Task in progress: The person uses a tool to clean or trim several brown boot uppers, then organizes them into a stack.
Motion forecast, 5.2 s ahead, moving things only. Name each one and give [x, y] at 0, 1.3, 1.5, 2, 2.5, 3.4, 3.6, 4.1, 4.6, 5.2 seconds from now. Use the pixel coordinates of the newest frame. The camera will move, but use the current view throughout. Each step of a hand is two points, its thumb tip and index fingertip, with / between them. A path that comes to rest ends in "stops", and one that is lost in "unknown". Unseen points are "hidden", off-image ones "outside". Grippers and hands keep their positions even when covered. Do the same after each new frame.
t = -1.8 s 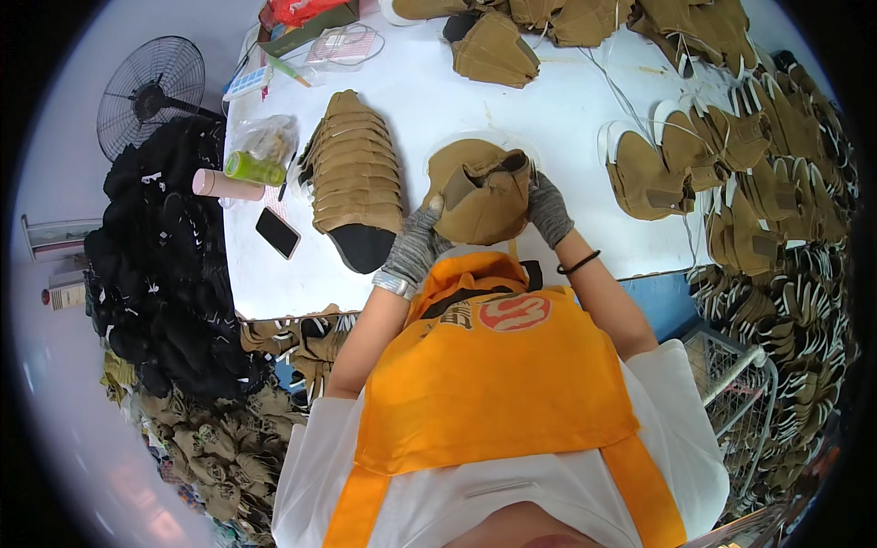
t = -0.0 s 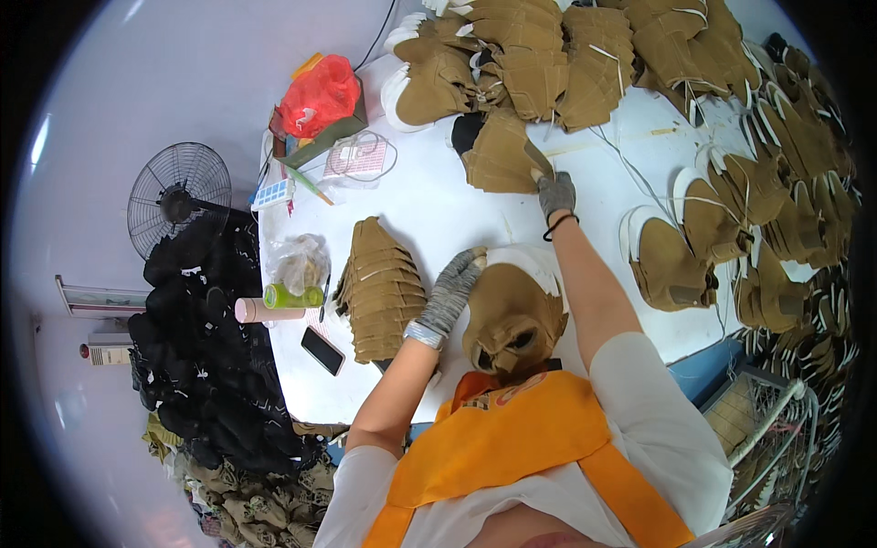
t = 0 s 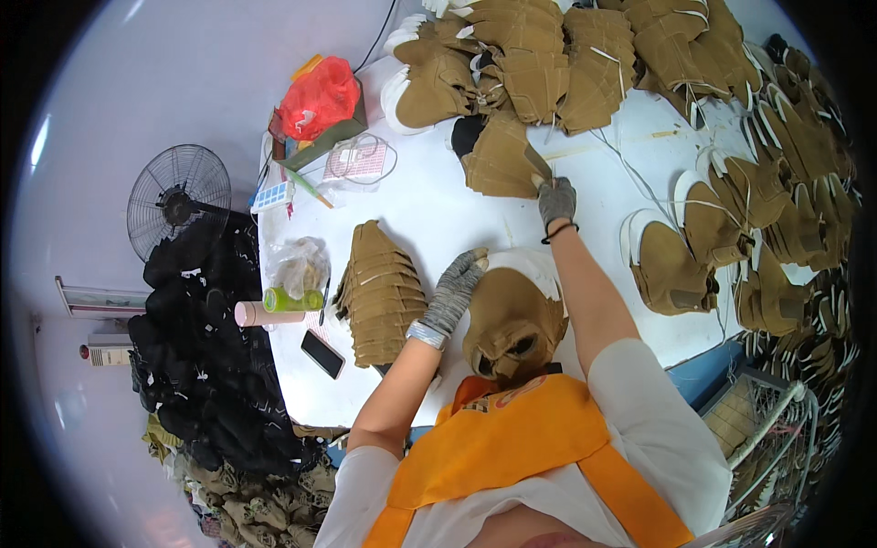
brown boot upper with white toe edge: [502, 156] [618, 187] [610, 191] [488, 288] [410, 305] [397, 314] [394, 337] [433, 341] [433, 333] [436, 358]
brown boot upper with white toe edge: hidden [494, 203] [483, 211] hidden hidden [439, 384] stops
small thread snips: hidden hidden hidden hidden [627, 356] [568, 347] [556, 345] [543, 376] [573, 348] [565, 355]
left hand: [483, 266]/[485, 254] [483, 211]/[476, 207] [476, 210]/[463, 197] [411, 294]/[479, 233] [430, 365]/[422, 302] [391, 369]/[386, 308] [369, 365]/[383, 308] [373, 327]/[402, 300] [408, 330]/[429, 300] [377, 358]/[429, 303]
right hand: [534, 179]/[546, 184] [651, 194]/[648, 199] [661, 194]/[659, 201] [590, 290]/[583, 272] [574, 347]/[594, 299] [535, 371]/[544, 338] [522, 372]/[514, 344] [514, 394]/[495, 379] [530, 367]/[517, 342] [523, 369]/[515, 325]

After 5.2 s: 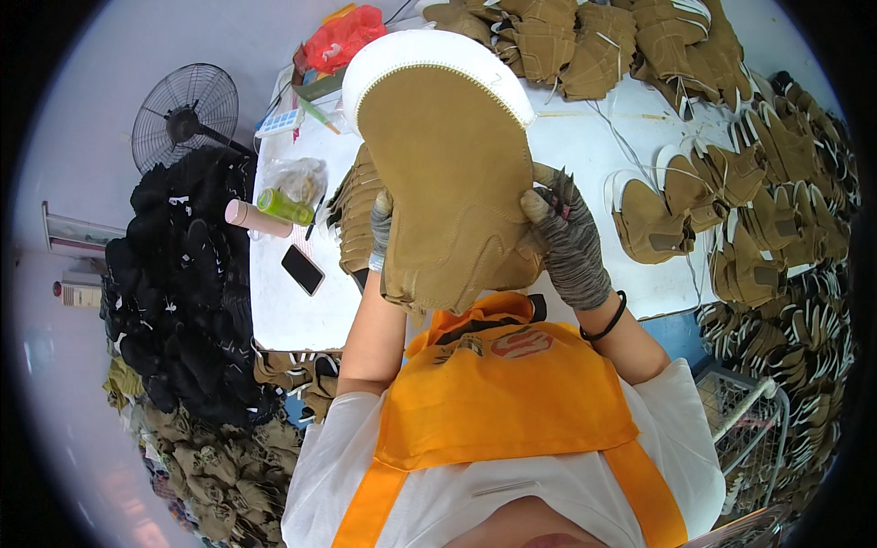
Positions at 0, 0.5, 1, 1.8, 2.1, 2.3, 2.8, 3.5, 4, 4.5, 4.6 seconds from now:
brown boot upper with white toe edge: [449, 178] [450, 192] [466, 181] [500, 216] [508, 224] [500, 241] [484, 289] [484, 297] [484, 294] [483, 302] [481, 306]
small thread snips: [563, 196] [515, 238] [563, 175] [560, 175] [559, 178] [545, 194] [506, 238] [510, 237] [502, 234] [503, 241] [501, 254]
left hand: [386, 195]/[439, 166] [397, 205]/[432, 172] [441, 221]/[396, 142] [518, 263]/[480, 199] [516, 258]/[491, 230] [496, 256]/[473, 244] [496, 262]/[470, 256] [500, 266]/[483, 255] [498, 264]/[485, 251] [497, 275]/[487, 257] [496, 275]/[488, 254]
right hand: [527, 196]/[518, 172] [522, 222]/[504, 196] [534, 183]/[524, 173] [523, 171]/[520, 160] [532, 175]/[523, 164] [565, 186]/[552, 154] [523, 258]/[510, 213] [527, 250]/[508, 209] [518, 244]/[498, 210] [526, 259]/[506, 220] [527, 260]/[501, 227]

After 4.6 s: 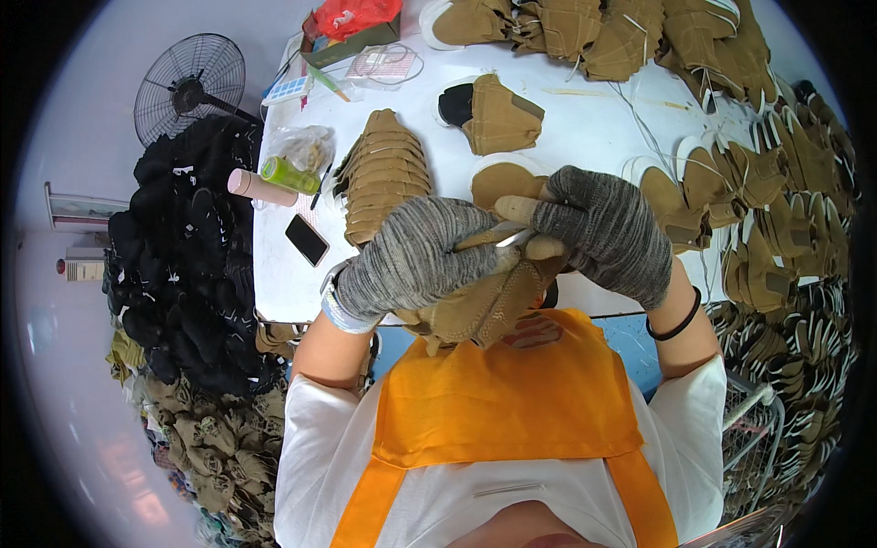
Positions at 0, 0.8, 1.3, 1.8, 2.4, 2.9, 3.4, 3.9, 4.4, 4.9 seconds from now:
brown boot upper with white toe edge: [493, 292] [493, 292] [497, 285] [506, 285] [496, 289] [500, 288] [495, 273] [499, 281] [516, 258] [514, 216]
small thread snips: [518, 237] [522, 234] [530, 224] [527, 209] [518, 232] [520, 229] [525, 222] [527, 223] hidden hidden
left hand: [512, 261]/[503, 235] [509, 266]/[499, 242] [513, 257]/[505, 231] [508, 269]/[507, 241] [507, 267]/[504, 237] [507, 270]/[503, 242] [506, 245]/[495, 220] [515, 253]/[503, 231] [510, 251]/[495, 229] [498, 198]/[485, 191]
right hand: [545, 245]/[520, 208] [552, 242]/[513, 210] [548, 237]/[521, 206] [546, 239]/[516, 211] [539, 239]/[506, 214] [541, 245]/[519, 211] [546, 237]/[531, 199] [545, 240]/[530, 208] [570, 190]/[548, 165] [537, 193]/[540, 149]

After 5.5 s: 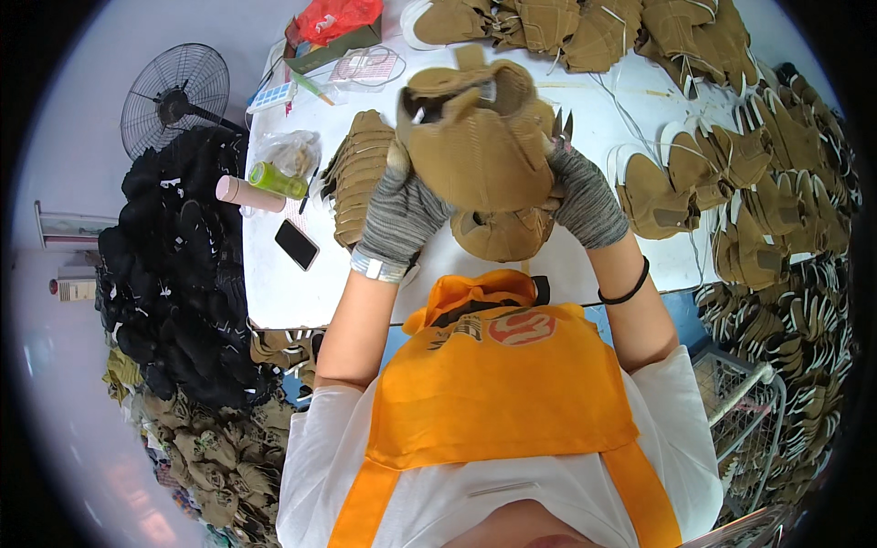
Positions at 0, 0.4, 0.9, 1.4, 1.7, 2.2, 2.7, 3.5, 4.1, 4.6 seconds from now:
brown boot upper with white toe edge: [476, 137] [494, 195] [503, 198] [499, 205] [506, 199] [505, 214] [503, 213] [504, 231] stops
brown boot upper with white toe edge: [478, 105] [478, 105] [478, 105] [478, 105] [478, 105] [478, 105] [478, 105] [484, 110] [552, 76] [491, 46]
small thread snips: [563, 130] [556, 180] [568, 173] hidden hidden hidden hidden [531, 117] [604, 86] hidden
left hand: [369, 148]/[433, 126] [437, 203]/[459, 178] [452, 207]/[480, 176] [460, 225]/[448, 194] [499, 204]/[481, 166] [517, 207]/[514, 189] [487, 195]/[496, 174] [465, 104]/[461, 111] [451, 104]/[445, 111] [477, 93]/[478, 67]
right hand: [539, 134]/[523, 142] [535, 182]/[533, 180] [552, 172]/[542, 177] [541, 207]/[540, 202] [539, 199]/[538, 204] [541, 213]/[537, 211] [556, 176]/[550, 176] [512, 111]/[518, 118] [585, 80]/[580, 86] [561, 123]/[572, 93]

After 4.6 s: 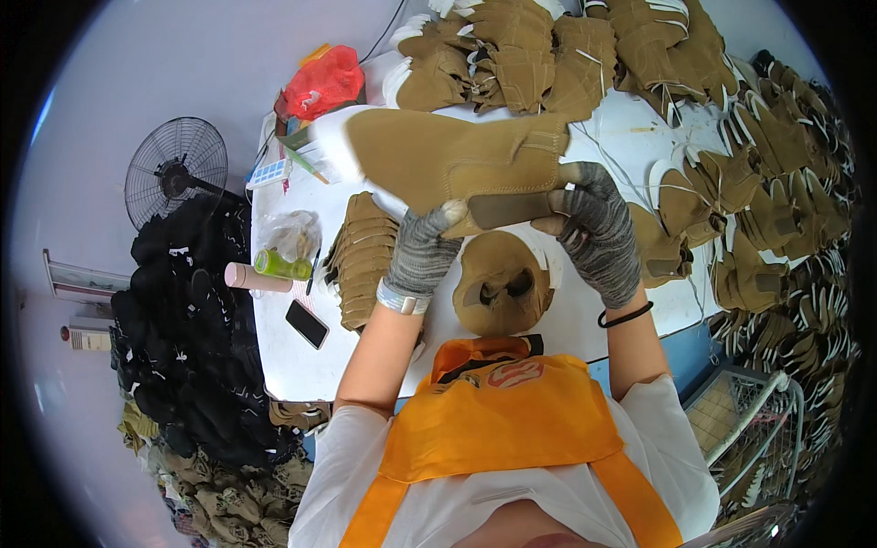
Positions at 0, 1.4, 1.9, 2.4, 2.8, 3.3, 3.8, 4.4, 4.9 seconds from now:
brown boot upper with white toe edge: [459, 164] [428, 278] [429, 275] [420, 284] [404, 283] [432, 233] [394, 267] [465, 225] [473, 201]
small thread snips: hidden [483, 309] [497, 281] [530, 270] [541, 264] [553, 256] [531, 258] [576, 226] [569, 249]
left hand: [453, 208]/[454, 168] [454, 315]/[447, 279] [444, 296]/[448, 278] [413, 295]/[415, 262] [335, 308]/[370, 262] [362, 282]/[369, 240] [396, 302]/[401, 249] [372, 284]/[373, 255] [453, 284]/[420, 258]
right hand: [538, 224]/[546, 194] [495, 298]/[493, 285] [487, 277]/[499, 259] [508, 260]/[516, 252] [562, 241]/[556, 230] [509, 276]/[499, 250] [496, 279]/[489, 255] [546, 228]/[528, 220] [533, 245]/[526, 236]

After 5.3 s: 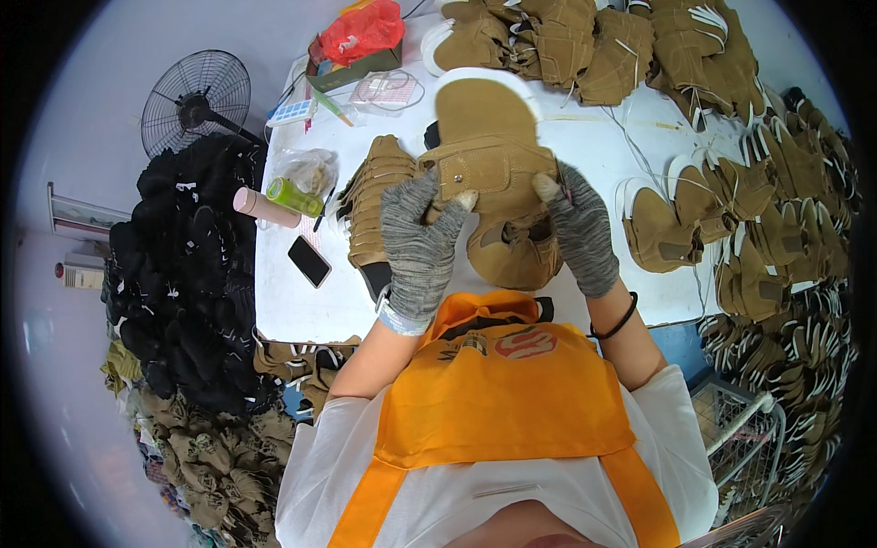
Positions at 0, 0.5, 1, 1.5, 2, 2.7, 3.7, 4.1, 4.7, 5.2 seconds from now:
brown boot upper with white toe edge: [489, 153] [491, 187] [498, 184] [494, 145] [478, 146] [501, 149] [476, 189] [509, 140] [516, 204] [525, 206]
small thread snips: [577, 195] [550, 202] [522, 210] [541, 204] [557, 200] [570, 207] [567, 186] [589, 180] [587, 206] hidden
left hand: [472, 204]/[450, 178] [492, 223]/[478, 203] [485, 216]/[467, 199] [452, 213]/[428, 183] [451, 223]/[434, 205] [485, 232]/[485, 223] [418, 182]/[431, 184] [456, 210]/[429, 172] [483, 245]/[483, 225] [508, 271]/[496, 258]
right hand: [546, 182]/[556, 166] [515, 197]/[508, 178] [529, 205]/[519, 185] [603, 182]/[593, 185] [543, 203]/[527, 181] [565, 207]/[543, 179] [550, 184]/[533, 175] [576, 174]/[556, 159] [575, 200]/[559, 201] [556, 213]/[544, 224]

